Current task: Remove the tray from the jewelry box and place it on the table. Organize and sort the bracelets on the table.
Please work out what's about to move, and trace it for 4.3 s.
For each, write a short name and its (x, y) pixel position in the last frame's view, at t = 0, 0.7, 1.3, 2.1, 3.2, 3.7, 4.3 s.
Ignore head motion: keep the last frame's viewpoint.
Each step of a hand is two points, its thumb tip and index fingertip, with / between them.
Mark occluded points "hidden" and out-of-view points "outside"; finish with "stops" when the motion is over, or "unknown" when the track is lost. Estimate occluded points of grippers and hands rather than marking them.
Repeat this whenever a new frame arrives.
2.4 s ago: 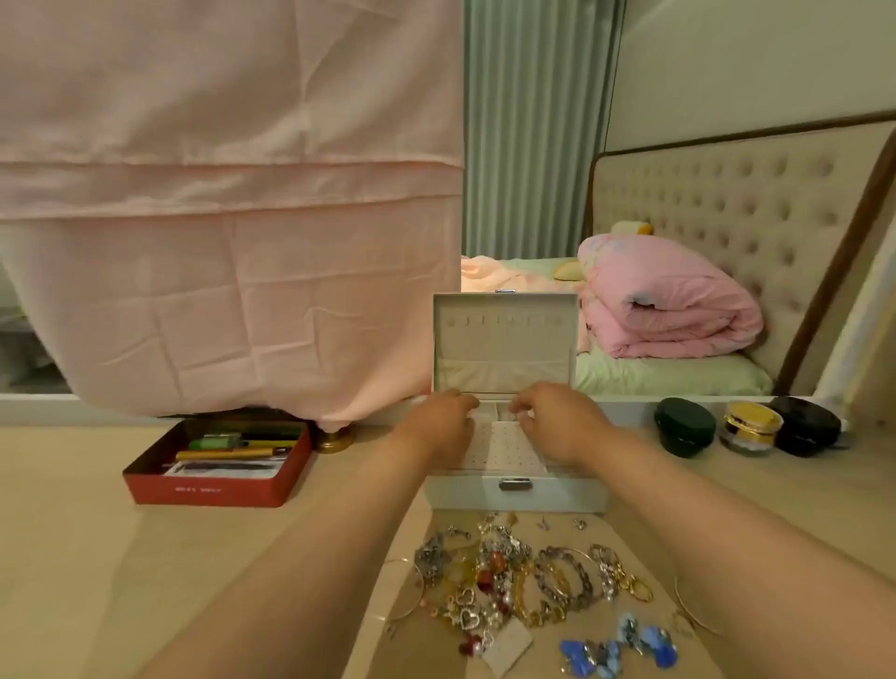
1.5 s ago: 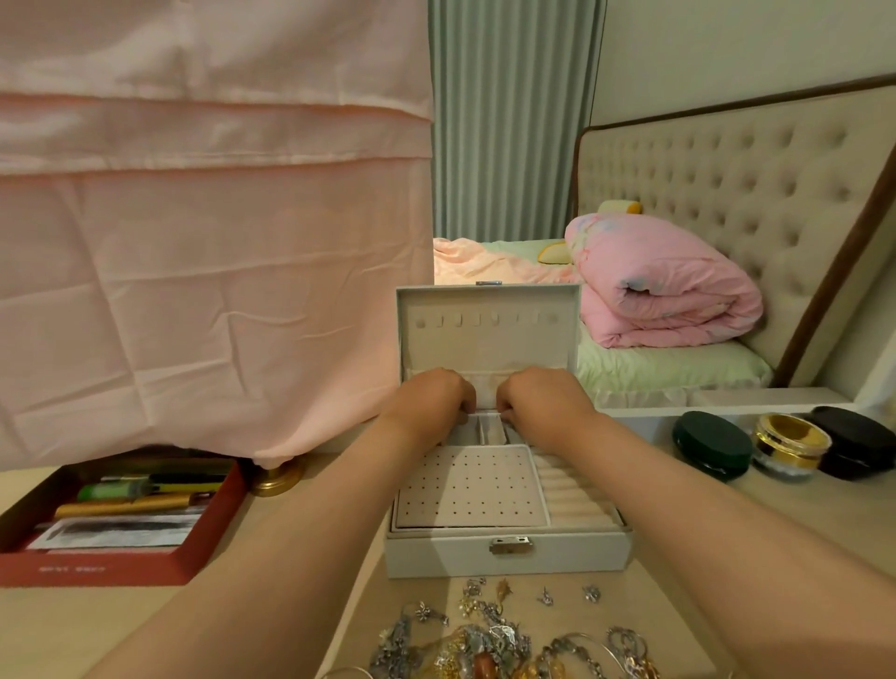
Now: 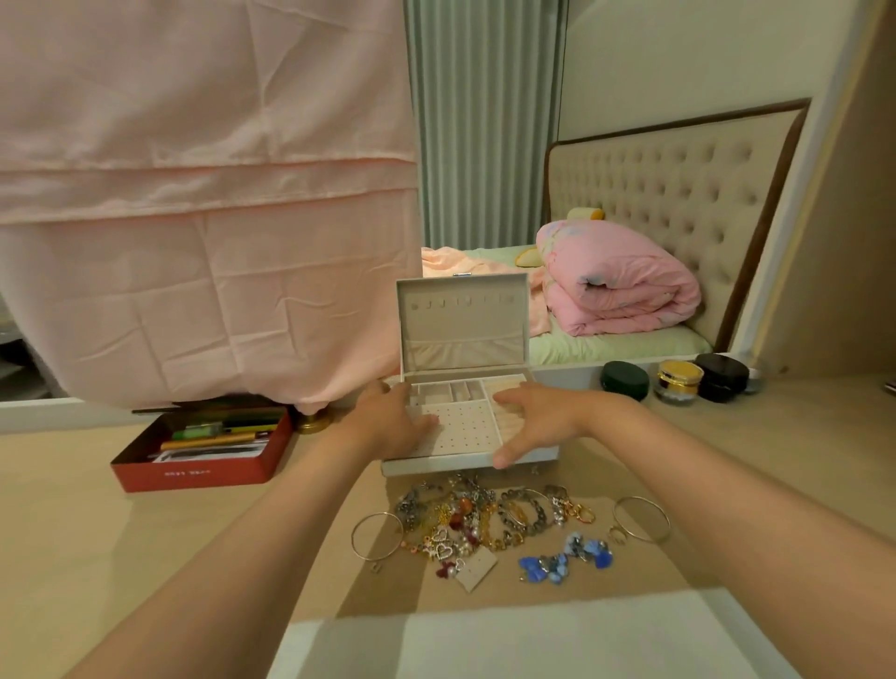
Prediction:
white jewelry tray: (459, 423) (321, 471) (219, 548) (120, 565) stops
thin metal bangle: (377, 536) (377, 536) (386, 537) (398, 537) (375, 488) (360, 489) (342, 490)
left hand: (438, 416)/(408, 384) (282, 544)/(267, 440) (215, 609)/(172, 527) (389, 547)/(393, 545) (363, 505)/(370, 500) (396, 479)/(403, 473) (477, 497)/(484, 478)
right hand: (493, 463)/(494, 392) (360, 514)/(372, 427) (265, 582)/(278, 501) (409, 548)/(398, 541) (378, 499)/(369, 497) (438, 468)/(423, 461) (513, 495)/(508, 493)

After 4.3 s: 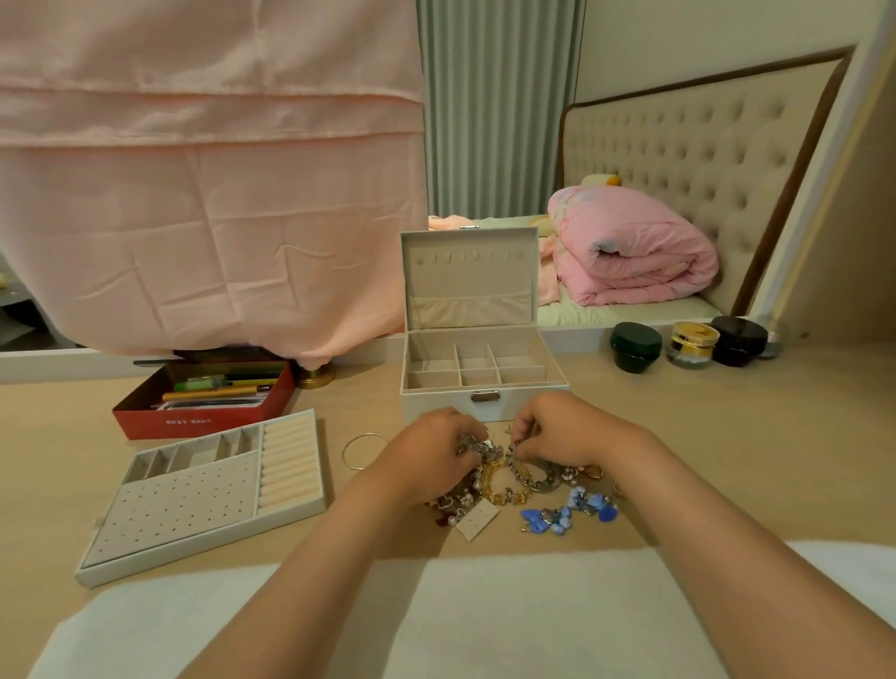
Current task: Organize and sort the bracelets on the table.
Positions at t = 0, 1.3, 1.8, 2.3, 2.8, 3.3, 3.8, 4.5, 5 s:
dark beaded bracelet: (533, 470) (367, 457) (348, 479) (339, 480) (329, 481) stops
small white earring card: (476, 519) (476, 519) (476, 519) (476, 519) (456, 508) (259, 413) (133, 446) (131, 461) hidden
left hand: (480, 450)/(488, 432) (326, 463)/(345, 447) (338, 453)/(347, 426) (404, 470)/(418, 469) (446, 500)/(449, 493) (247, 412)/(255, 427) (118, 437)/(129, 443) (107, 464)/(124, 457) (114, 464)/(132, 460)
right hand: (517, 451)/(512, 448) (371, 424)/(355, 431) (338, 463)/(329, 451) (458, 499)/(447, 491) (460, 507)/(458, 501) (262, 432)/(247, 400) (141, 439)/(132, 444) (143, 452)/(127, 460) (140, 443)/(136, 444)

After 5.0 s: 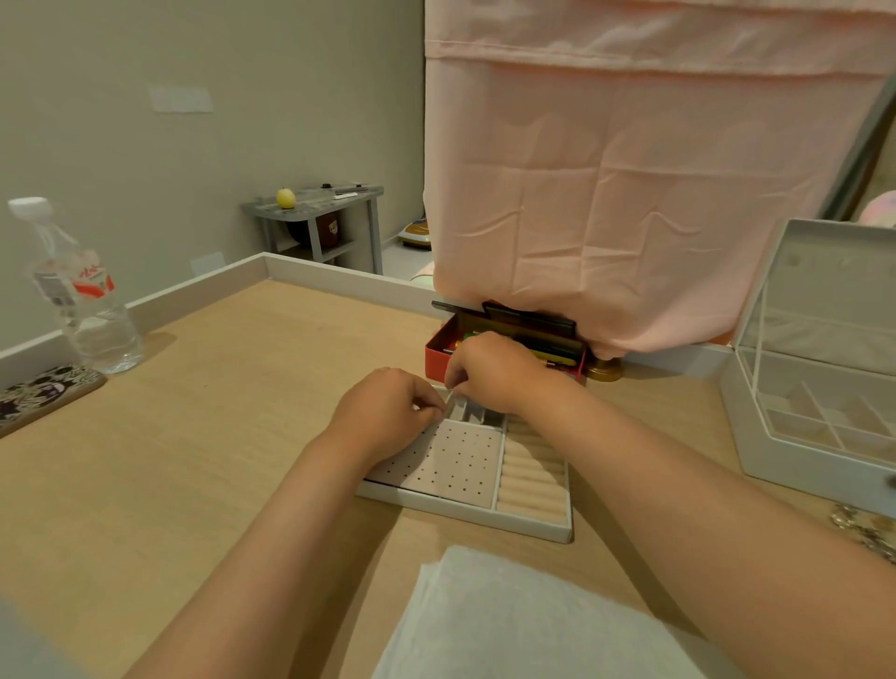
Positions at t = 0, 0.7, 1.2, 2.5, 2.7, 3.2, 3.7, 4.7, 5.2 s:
thin silver bangle: hidden hidden hidden outside (835, 502) (703, 484) (702, 494) hidden hidden
amber beaded bracelet: outside outside outside outside outside outside outside outside (762, 522)
left hand: (438, 404)/(449, 405) (440, 403)/(452, 403) (519, 393)/(523, 385) outside (763, 462)/(788, 463) (631, 474)/(648, 446) (711, 477)/(724, 459) outside (703, 468)/(705, 461)
right hand: (453, 389)/(447, 387) (464, 385)/(442, 389) (525, 379)/(508, 375) outside (867, 475)/(868, 486) (727, 463)/(724, 465) (800, 513)/(793, 514) outside (744, 478)/(726, 476)

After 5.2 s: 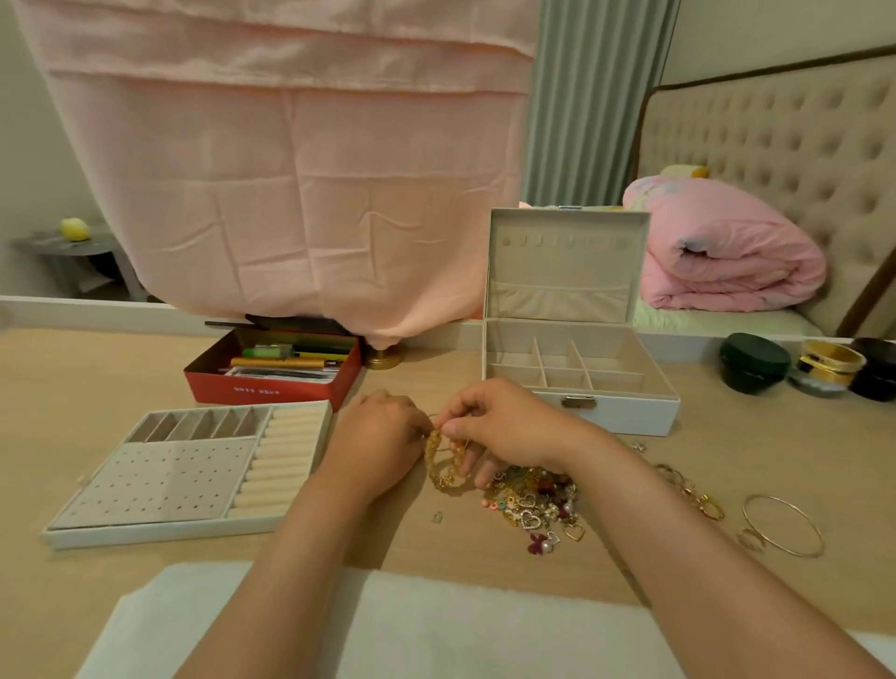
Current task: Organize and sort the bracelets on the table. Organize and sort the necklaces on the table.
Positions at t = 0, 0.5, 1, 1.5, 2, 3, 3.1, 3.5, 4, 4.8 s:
amber beaded bracelet: (448, 461) (443, 476) (432, 471) (430, 467) stops
large thin metal bangle: (783, 525) (783, 525) (783, 525) (783, 525) (783, 525) (700, 472) (625, 470) (462, 503) (419, 515) (432, 518)
left hand: (433, 428)/(441, 421) (434, 462)/(437, 447) (434, 462)/(429, 458) (502, 454)/(501, 445) (586, 441)/(594, 428) (671, 438)/(676, 432) (599, 431)/(610, 430) (446, 462)/(450, 459) (419, 425)/(432, 416) (673, 470)/(681, 461)
right hand: (447, 428)/(438, 430) (425, 456)/(420, 424) (449, 506)/(451, 507) (513, 462)/(504, 445) (649, 448)/(624, 434) (701, 432)/(695, 433) (633, 436)/(629, 438) (477, 466)/(472, 478) (423, 478)/(420, 481) (701, 485)/(697, 491)

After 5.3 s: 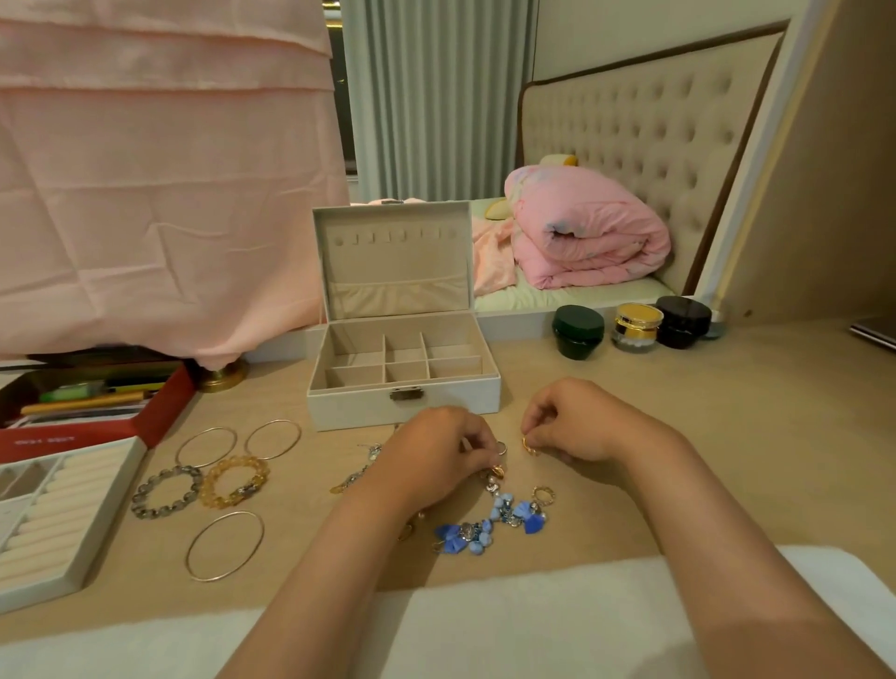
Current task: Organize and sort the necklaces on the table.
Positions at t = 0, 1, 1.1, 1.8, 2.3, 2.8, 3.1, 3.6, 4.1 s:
ornate gold ring: (497, 470) (507, 417) stops
silver ring: (498, 449) (492, 448) (484, 444) hidden hidden (519, 445) stops
thin pale gold ring: (543, 496) (543, 496) (543, 496) (543, 496) (543, 489) (508, 420) hidden hidden hidden
blue beaded earring: (518, 512) (518, 512) (518, 512) (518, 512) (518, 512) (518, 512) (518, 512) (464, 493) (454, 481)
left hand: (500, 454)/(496, 454) (482, 440)/(490, 436) (478, 436)/(484, 436) (467, 421)/(473, 423) (510, 434)/(510, 436) (493, 424)/(505, 416) (431, 423)/(442, 423) (417, 477)/(412, 423) (355, 458)/(366, 438)
right hand: (528, 442)/(524, 440) (514, 417)/(513, 411) (514, 415)/(510, 402) (506, 437)/(504, 437) (538, 481)/(534, 474) (506, 418)/(505, 408) (505, 415)/(504, 415) (467, 500)/(452, 472) (452, 434)/(426, 422)

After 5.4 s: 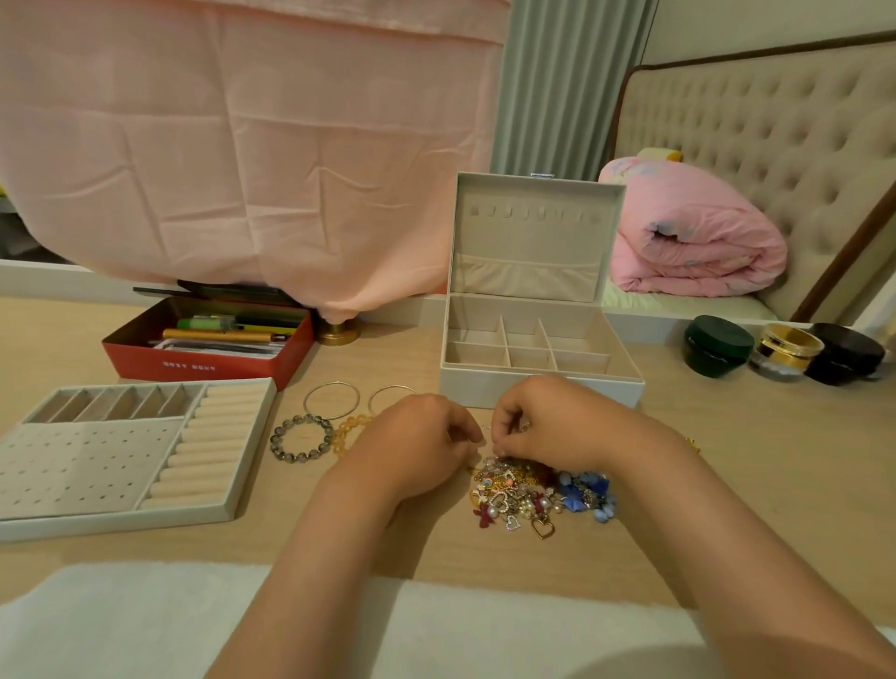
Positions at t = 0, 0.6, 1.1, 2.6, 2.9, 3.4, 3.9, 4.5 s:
thin silver pendant necklace: (490, 455) (515, 375) (529, 382) (707, 429) (722, 431) (756, 439) stops
silver chain necklace: hidden hidden hidden hidden hidden (560, 429) (501, 446) (523, 395)
left hand: (475, 442)/(484, 434) (501, 394)/(508, 405) (481, 400)/(484, 417) (685, 398)/(691, 409) (705, 399)/(715, 395) (536, 412)/(546, 419) (486, 444)/(495, 440) (513, 401)/(524, 381)
right hand: (496, 447)/(499, 452) (519, 341)/(504, 334) (525, 341)/(503, 328) (777, 432)/(762, 432) (804, 421)/(766, 412) (580, 418)/(566, 422) (502, 430)/(488, 424) (520, 373)/(522, 375)

